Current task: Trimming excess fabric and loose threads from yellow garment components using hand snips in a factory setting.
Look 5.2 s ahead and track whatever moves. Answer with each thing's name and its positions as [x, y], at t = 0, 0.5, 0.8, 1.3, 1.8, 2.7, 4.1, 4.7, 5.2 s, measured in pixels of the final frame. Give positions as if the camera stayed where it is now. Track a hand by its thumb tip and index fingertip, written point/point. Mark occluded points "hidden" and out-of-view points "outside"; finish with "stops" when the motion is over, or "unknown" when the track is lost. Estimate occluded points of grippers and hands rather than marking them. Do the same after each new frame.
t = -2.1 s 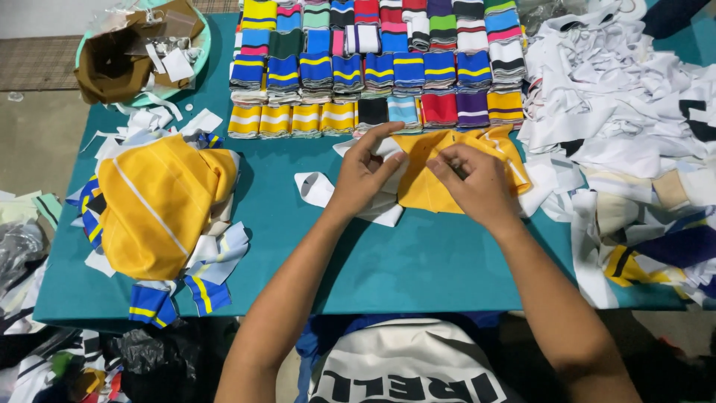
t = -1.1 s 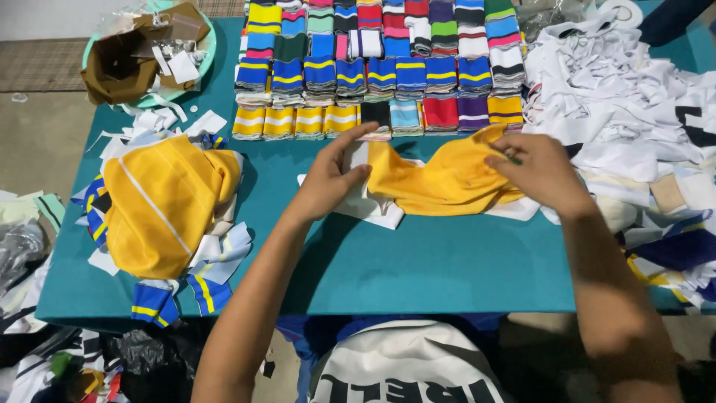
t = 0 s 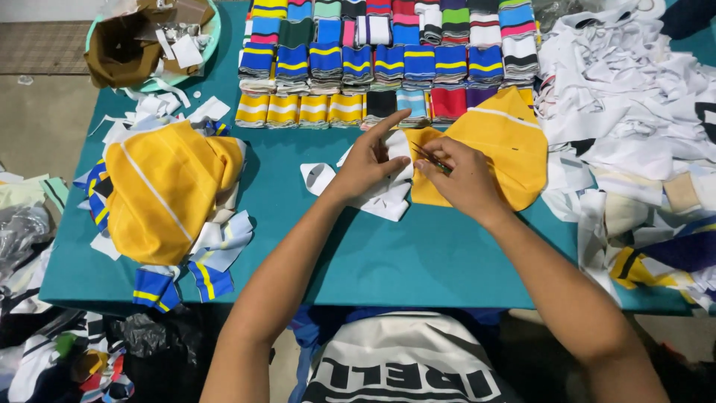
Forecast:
yellow fabric panel with white edge: [475, 151] [461, 152] [482, 140] [473, 149] stops
red-handled thread snips: [434, 160] [487, 135] [462, 160] [429, 172] [429, 176] [431, 174] [431, 169] stops
left hand: [408, 162]/[411, 105] [402, 151]/[393, 98] [403, 152]/[394, 103] [408, 152]/[396, 98] [413, 162]/[403, 98] [419, 164]/[408, 97] [416, 165]/[403, 97] [424, 173]/[413, 106] [428, 178]/[421, 109]
right hand: [418, 162]/[423, 149] [486, 139]/[472, 122] [438, 157]/[442, 134] [436, 150]/[424, 182] [435, 150]/[426, 190] [433, 149]/[429, 183] [436, 154]/[428, 179] [438, 150]/[431, 179] [436, 149]/[432, 177]

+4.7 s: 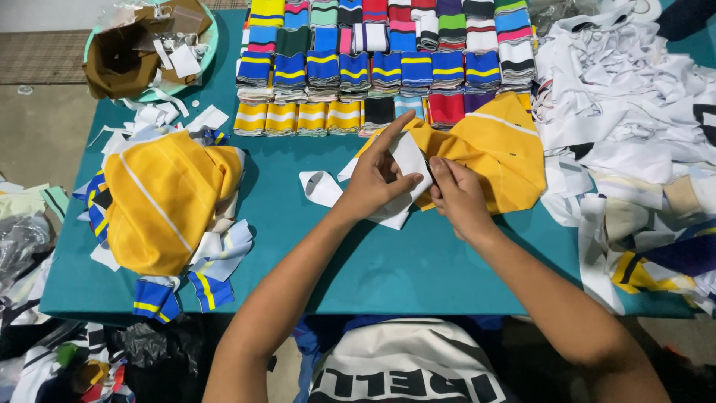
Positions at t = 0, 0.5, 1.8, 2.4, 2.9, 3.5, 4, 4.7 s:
yellow fabric panel with white edge: [472, 153] [475, 152] [474, 151] [474, 148] [463, 162] [454, 204] [469, 193] [469, 158]
red-handled thread snips: [432, 176] [433, 175] [434, 176] [437, 170] [542, 146] [556, 156] [486, 142] [470, 143]
left hand: [423, 180]/[411, 114] [427, 185]/[418, 117] [429, 196]/[427, 119] [420, 185]/[415, 116] [372, 115]/[383, 96] [365, 165]/[384, 153] [401, 164]/[418, 125] [391, 148]/[396, 120]
right hand: [436, 157]/[430, 186] [435, 155]/[431, 183] [436, 152]/[432, 186] [445, 153]/[441, 181] [520, 148]/[519, 134] [531, 155]/[526, 154] [468, 146]/[466, 142] [461, 149]/[468, 121]

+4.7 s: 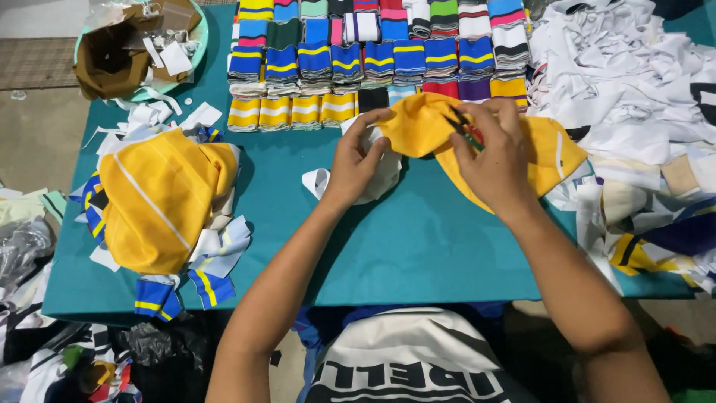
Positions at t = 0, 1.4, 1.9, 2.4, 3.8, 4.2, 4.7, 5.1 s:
yellow fabric panel with white edge: [464, 146] [485, 153] [481, 149] stops
red-handled thread snips: [465, 130] [430, 138] [426, 145] [412, 156] [416, 162] stops
left hand: [386, 138]/[390, 110] [392, 142]/[387, 98] [400, 145]/[384, 93] [398, 143]/[375, 87] [410, 155]/[385, 88] [412, 156]/[387, 90] [414, 159]/[391, 91] [418, 166]/[400, 98]
right hand: [456, 136]/[462, 108] [440, 135]/[421, 139] [439, 147]/[420, 145] [424, 155]/[412, 170] [419, 153]/[417, 177] stops

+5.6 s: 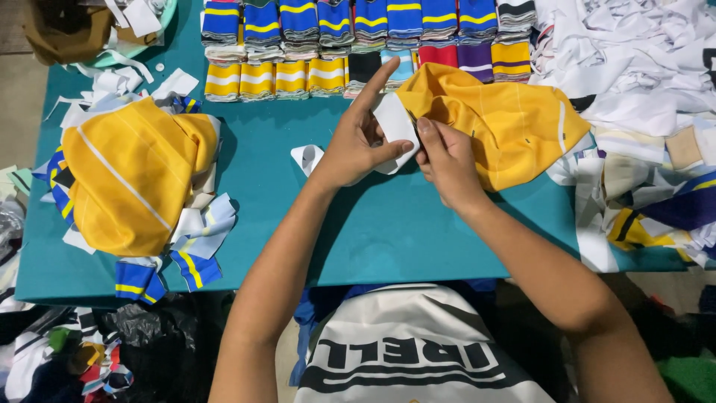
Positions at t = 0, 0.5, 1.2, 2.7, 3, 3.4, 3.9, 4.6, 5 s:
yellow fabric panel with white edge: [479, 121] [478, 120] [478, 121] [479, 119] [456, 118] [453, 122] [455, 138] [450, 136] [443, 128]
red-handled thread snips: [418, 132] [418, 134] [421, 135] [417, 128] [491, 98] [521, 104] [592, 98] [515, 109] [493, 94]
left hand: [416, 141]/[397, 61] [415, 141]/[396, 61] [418, 147]/[403, 66] [416, 152]/[408, 69] [384, 113]/[391, 83] [362, 118]/[373, 77] [366, 148]/[366, 91] [368, 148]/[376, 123] [374, 96]/[376, 49]
right hand: [420, 122]/[422, 148] [419, 123]/[421, 148] [421, 121]/[421, 145] [422, 118]/[428, 150] [475, 117]/[495, 92] [501, 118]/[508, 85] [565, 85]/[556, 90] [484, 119]/[491, 101] [467, 85]/[470, 78]

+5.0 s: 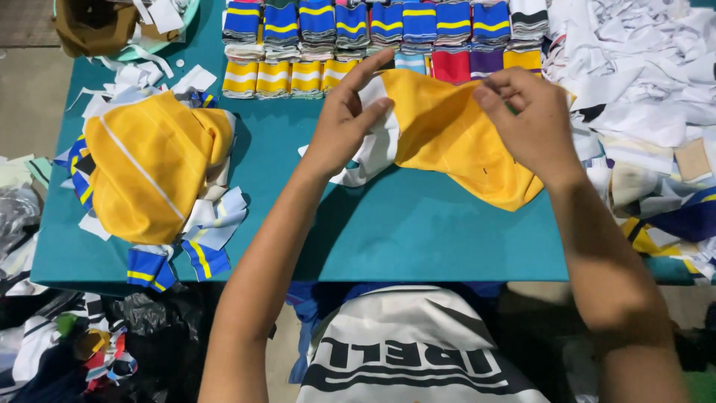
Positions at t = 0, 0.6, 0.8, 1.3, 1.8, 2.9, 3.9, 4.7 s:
yellow fabric panel with white edge: [453, 132] [469, 128] [472, 126] [471, 125] [471, 125] [474, 127] [479, 131] [459, 134]
red-handled thread snips: [503, 101] [410, 141] [418, 137] [418, 136] [415, 137] [420, 136] [424, 139] [492, 107]
left hand: [388, 99]/[392, 54] [398, 123]/[384, 58] [407, 130]/[395, 65] [411, 130]/[394, 64] [410, 130]/[395, 66] [416, 140]/[403, 70] [420, 151]/[419, 80] [366, 89]/[361, 63]
right hand: [479, 92]/[481, 85] [418, 127]/[410, 165] [421, 120]/[423, 158] [420, 123]/[426, 156] [417, 125]/[423, 157] [422, 122]/[432, 156] [424, 120]/[431, 154] [485, 106]/[483, 110]

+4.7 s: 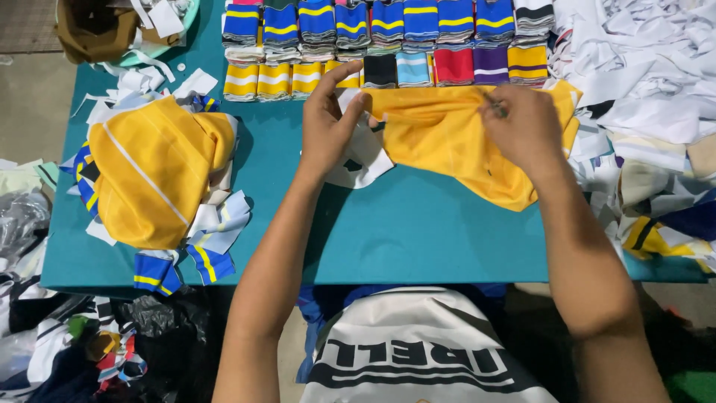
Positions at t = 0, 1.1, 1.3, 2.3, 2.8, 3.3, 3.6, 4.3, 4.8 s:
yellow fabric panel with white edge: [461, 134] [478, 131] stops
red-handled thread snips: [494, 105] [421, 146] [418, 140] [425, 146] [421, 141] [426, 146] [423, 139] [414, 138] [419, 145]
left hand: [365, 92]/[360, 65] [405, 134]/[398, 76] [407, 135]/[398, 75] [416, 140]/[407, 77] [413, 139]/[404, 77] [418, 152]/[414, 81] [417, 151]/[412, 80] [402, 127]/[398, 77] [413, 149]/[411, 84]
right hand: [487, 105]/[485, 109] [419, 133]/[418, 153] [417, 134]/[420, 152] [422, 131]/[420, 149] [422, 131]/[424, 150] [427, 128]/[416, 146] [428, 130]/[416, 146] [424, 133]/[424, 160] [422, 128]/[419, 163]

